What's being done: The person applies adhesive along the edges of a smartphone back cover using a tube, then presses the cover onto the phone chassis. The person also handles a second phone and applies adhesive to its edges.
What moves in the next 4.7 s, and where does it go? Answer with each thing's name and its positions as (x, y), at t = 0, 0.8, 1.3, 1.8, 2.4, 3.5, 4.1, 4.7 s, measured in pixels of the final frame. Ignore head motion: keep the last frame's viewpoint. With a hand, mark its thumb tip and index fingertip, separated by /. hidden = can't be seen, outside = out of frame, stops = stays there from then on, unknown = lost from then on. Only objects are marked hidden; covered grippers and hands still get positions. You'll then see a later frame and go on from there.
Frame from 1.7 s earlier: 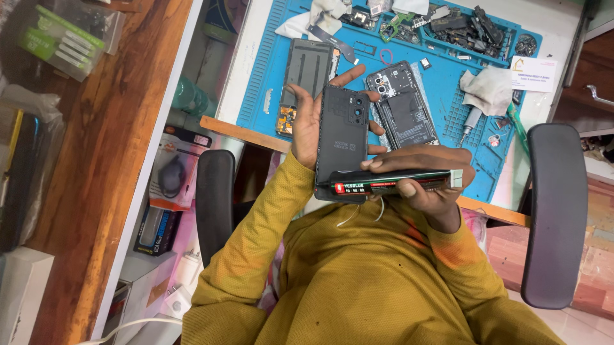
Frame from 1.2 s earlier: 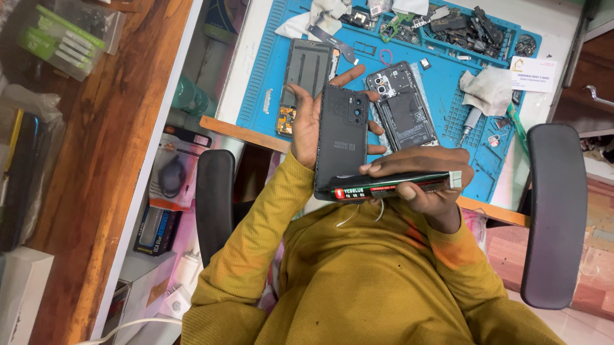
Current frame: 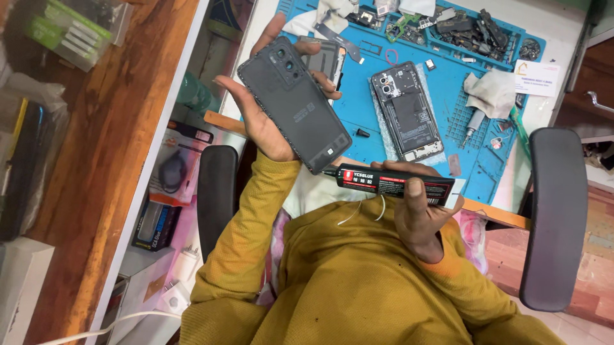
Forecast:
right hand: (416, 182)/(401, 168) (403, 177)/(389, 167) (403, 176)/(389, 167) (404, 176)/(391, 164) (403, 179)/(391, 167) (402, 178)/(393, 165) (410, 173)/(400, 159) (414, 171)/(403, 158)

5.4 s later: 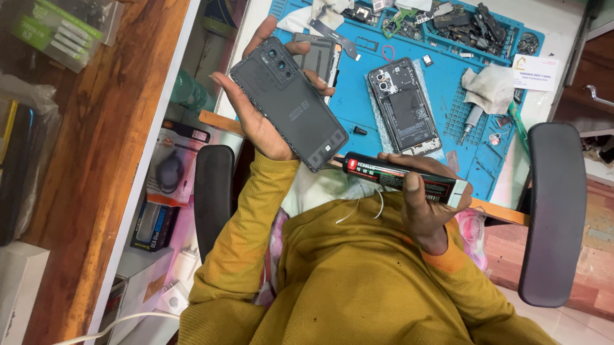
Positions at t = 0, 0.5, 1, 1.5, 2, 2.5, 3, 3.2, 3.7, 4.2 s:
black and red glue tube: (402, 178) (407, 173) (406, 176) (414, 173) (408, 178) (415, 171) (412, 175) (415, 172) stops
right hand: (409, 169)/(399, 158) (414, 166)/(403, 152) (415, 168)/(403, 155) (421, 165)/(409, 151) (413, 169)/(404, 156) (420, 164)/(413, 151) (417, 165)/(411, 154) (420, 162)/(413, 151) stops

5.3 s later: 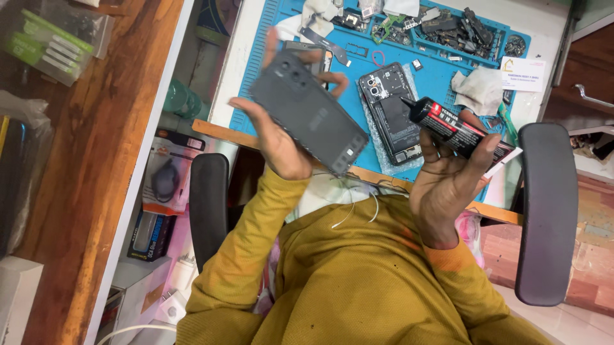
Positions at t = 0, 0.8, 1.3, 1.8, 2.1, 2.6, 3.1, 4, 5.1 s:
black phone back cover: (309, 112) (394, 148) (383, 177) (384, 184) (384, 184) (384, 182) (384, 182) (381, 182) (413, 178)
black and red glue tube: (459, 133) (497, 88) (487, 169) (469, 166) (466, 167) (474, 164) (469, 167) (477, 170) (510, 125)
left hand: (226, 105)/(273, 40) (403, 207)/(344, 80) (369, 222)/(368, 98) (368, 231)/(371, 105) (367, 229)/(372, 105) (368, 228)/(370, 104) (368, 229)/(372, 103) (367, 230)/(373, 108) (419, 228)/(399, 132)
right hand: (500, 146)/(469, 117) (551, 122)/(505, 92) (512, 191)/(510, 147) (483, 179)/(485, 143) (483, 181)/(478, 145) (487, 177)/(485, 144) (484, 183)/(478, 146) (490, 185)/(497, 145) (554, 136)/(512, 123)

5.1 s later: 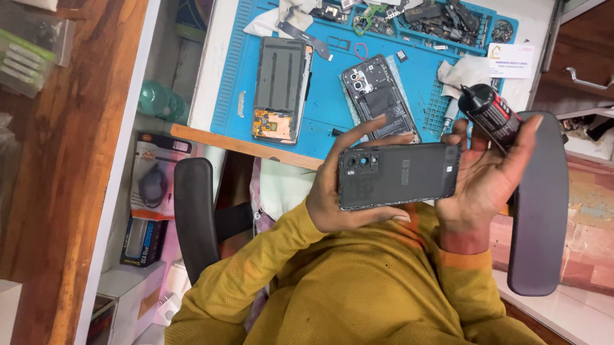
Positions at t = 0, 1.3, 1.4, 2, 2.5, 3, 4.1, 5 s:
black phone back cover: (398, 175) (338, 142) (340, 142) (345, 144) stops
black and red glue tube: (495, 117) (387, 182) (381, 185) (369, 180) (370, 180) (375, 178) (374, 179) (384, 175)
left hand: (404, 226)/(380, 129) (309, 111)/(356, 90) (311, 112)/(359, 91) (318, 112)/(364, 94) stops
right hand: (539, 127)/(497, 115) (398, 188)/(388, 159) (384, 188)/(379, 160) (365, 183)/(367, 153) (369, 184)/(369, 156) (372, 181)/(372, 154) (373, 181)/(372, 155) (383, 176)/(380, 151)

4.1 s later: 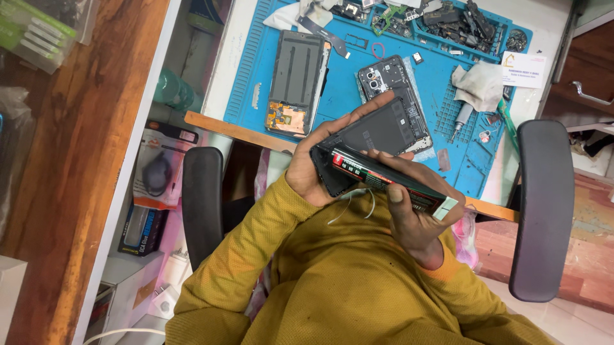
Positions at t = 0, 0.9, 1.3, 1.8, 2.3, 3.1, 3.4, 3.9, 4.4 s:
black and red glue tube: (390, 180) (401, 176) (404, 177) (398, 179) (401, 176) (409, 172) (409, 172) (417, 168) (416, 170)
right hand: (391, 182)/(390, 156) (402, 177)/(398, 153) (404, 175)/(400, 152) (401, 180)/(396, 154) (402, 176)/(399, 152) (413, 172)/(409, 148) (413, 172)/(411, 147) (419, 168)/(416, 147) (421, 169)/(417, 145)

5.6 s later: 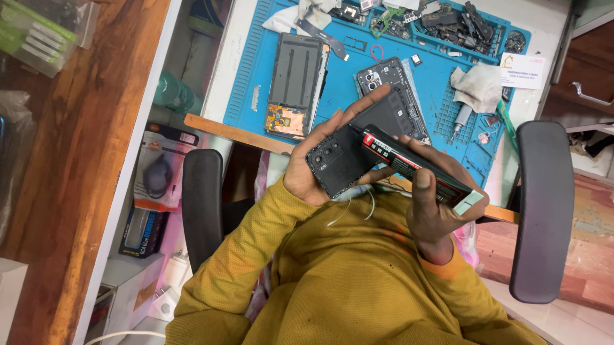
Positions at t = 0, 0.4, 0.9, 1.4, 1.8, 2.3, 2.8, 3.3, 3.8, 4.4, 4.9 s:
black and red glue tube: (419, 167) (414, 172) (420, 167) (428, 162) (427, 164) (434, 161) (442, 155) (435, 161) (438, 156) (446, 151) (433, 161)
right hand: (421, 169)/(420, 144) (417, 174)/(414, 150) (426, 166)/(424, 143) (431, 162)/(430, 141) (431, 161)/(431, 140) (438, 160)/(437, 139) (444, 157)/(445, 136) (442, 160)/(442, 137) (443, 153)/(446, 133) (450, 151)/(450, 130) (440, 159)/(439, 137)

